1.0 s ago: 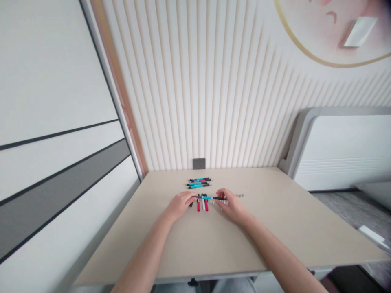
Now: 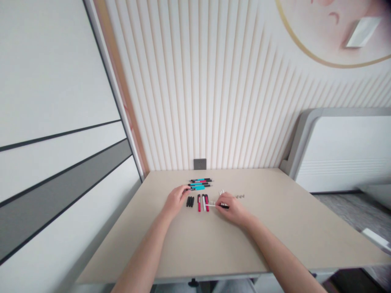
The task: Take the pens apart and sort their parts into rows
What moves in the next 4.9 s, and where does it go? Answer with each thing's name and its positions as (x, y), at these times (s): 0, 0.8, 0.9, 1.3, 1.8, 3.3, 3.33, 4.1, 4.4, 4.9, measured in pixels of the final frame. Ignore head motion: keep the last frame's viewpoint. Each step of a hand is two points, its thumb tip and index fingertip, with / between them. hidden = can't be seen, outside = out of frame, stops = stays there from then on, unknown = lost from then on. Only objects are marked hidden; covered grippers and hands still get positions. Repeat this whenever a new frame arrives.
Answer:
teal pen barrel: (197, 188) (207, 200) (208, 201) (206, 203) (207, 202) (196, 201) stops
black pen grip: (224, 207) (218, 215) stops
white ink refill: (212, 205) (207, 216) stops
left hand: (189, 191)/(191, 190) (198, 199)/(199, 199) (198, 199)/(200, 198) (199, 198)/(199, 193) (198, 197)/(198, 194) (194, 191)/(195, 189) (194, 191)/(195, 189) (197, 195)/(198, 192) (196, 197)/(198, 196) (197, 213)/(199, 207)
right hand: (218, 206)/(217, 209) (214, 204)/(211, 198) (213, 204)/(210, 203) (210, 211)/(209, 212) (211, 208)/(211, 211) (218, 202)/(221, 206) (218, 202)/(221, 206) (216, 203)/(218, 207) (213, 216)/(214, 216) (215, 215)/(215, 217)

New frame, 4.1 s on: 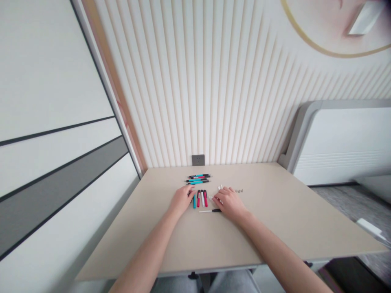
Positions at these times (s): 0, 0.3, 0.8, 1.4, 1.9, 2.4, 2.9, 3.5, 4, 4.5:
black pen grip: (216, 211) (217, 210) (216, 210) (217, 208) (217, 202) (219, 198) (221, 195) (221, 196) (225, 196) (226, 195)
white ink refill: (205, 212) (205, 211) (205, 209) (205, 206) (206, 199) (206, 198) (207, 193) (208, 193) (222, 195) (222, 195)
left hand: (196, 191)/(197, 188) (194, 193)/(196, 192) (196, 209)/(197, 203) (199, 208)/(200, 203) (196, 198)/(196, 197) (201, 200)/(199, 202) (197, 195)/(197, 197) (197, 194)/(198, 192) (195, 193)/(196, 195) (195, 194)/(196, 196)
right hand: (214, 199)/(216, 203) (211, 211)/(213, 211) (213, 211)/(213, 213) (213, 208)/(213, 211) (213, 201)/(212, 203) (214, 199)/(210, 200) (219, 195)/(216, 197) (218, 195)/(218, 197) (226, 195)/(228, 200) (225, 194)/(227, 198)

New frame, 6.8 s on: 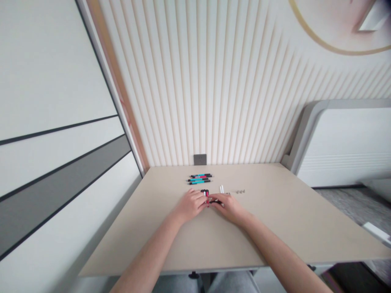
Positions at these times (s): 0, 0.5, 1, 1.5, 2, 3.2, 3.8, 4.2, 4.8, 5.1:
black pen grip: (214, 201) (213, 201) (213, 197) (216, 199) (234, 190) (217, 196) (211, 199) (209, 196) stops
right hand: (213, 204)/(207, 199) (213, 202)/(208, 201) (215, 199)/(210, 197) (214, 202)/(210, 202) (228, 189)/(227, 192) (221, 190)/(217, 188) (216, 195)/(218, 206) (215, 198)/(213, 198) stops

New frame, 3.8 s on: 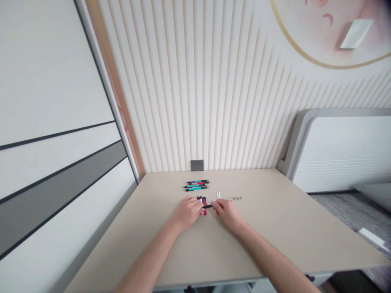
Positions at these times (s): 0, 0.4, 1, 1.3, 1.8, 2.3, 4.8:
black pen grip: (208, 207) (206, 204) (207, 204) (207, 204) (203, 203) (180, 193) (182, 205)
left hand: (203, 209)/(202, 212) (202, 206)/(200, 208) (202, 206)/(200, 210) (202, 205)/(201, 213) (199, 201)/(199, 211) (182, 193)/(183, 194) (181, 196)/(184, 196)
right hand: (213, 202)/(215, 214) (212, 205)/(210, 206) (214, 203)/(210, 204) (214, 204)/(211, 205) (216, 207)/(208, 206) (223, 196)/(219, 195) (248, 199)/(244, 192)

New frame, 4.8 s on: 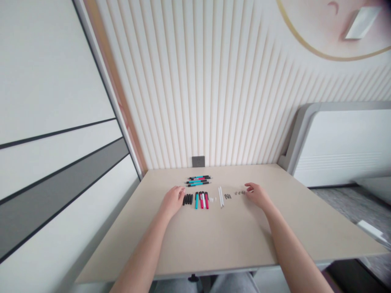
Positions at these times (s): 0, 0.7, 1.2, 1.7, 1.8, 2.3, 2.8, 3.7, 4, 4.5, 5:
teal pen with black grip: (198, 185) (198, 185) (199, 184) (205, 192) stops
left hand: (183, 191)/(186, 191) (186, 185)/(189, 185) (186, 182)/(187, 184) (189, 191)/(191, 192) (189, 192)/(192, 192) (193, 197)/(195, 194) stops
right hand: (248, 194)/(245, 186) (245, 184)/(241, 182) (233, 187)/(228, 185) (222, 193)/(222, 203) (221, 193)/(222, 204) (221, 192)/(222, 202) (220, 194)/(217, 194) (220, 195)/(220, 201) (220, 195)/(217, 194) (239, 182)/(236, 179) (251, 193)/(247, 192)

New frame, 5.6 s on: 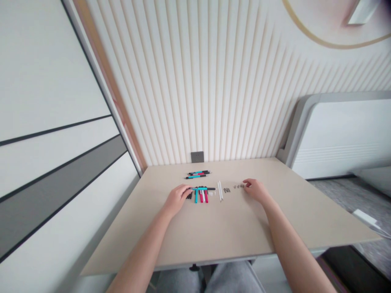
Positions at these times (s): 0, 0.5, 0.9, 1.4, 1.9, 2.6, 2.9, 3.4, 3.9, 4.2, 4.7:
teal pen with black grip: (203, 189) (203, 189) (205, 192) (206, 191) (206, 193) (204, 194) (205, 194) (203, 190) (197, 185) (197, 188) (201, 198)
left hand: (191, 190)/(193, 190) (191, 191)/(195, 190) (194, 193)/(196, 191) (194, 193)/(194, 200) (194, 193)/(197, 192) (195, 195)/(197, 193) (195, 195)/(197, 194) (193, 193)/(193, 198) (189, 188)/(191, 186) (189, 189)/(190, 189) (195, 196)/(196, 198)
right hand: (247, 188)/(243, 183) (235, 178)/(231, 177) (216, 192)/(214, 198) (217, 191)/(216, 193) (214, 194)/(212, 190) (214, 195)/(211, 198) (213, 195)/(208, 194) (215, 192)/(210, 187) (215, 194)/(214, 198) (212, 207)/(210, 210) (210, 205)/(206, 202)

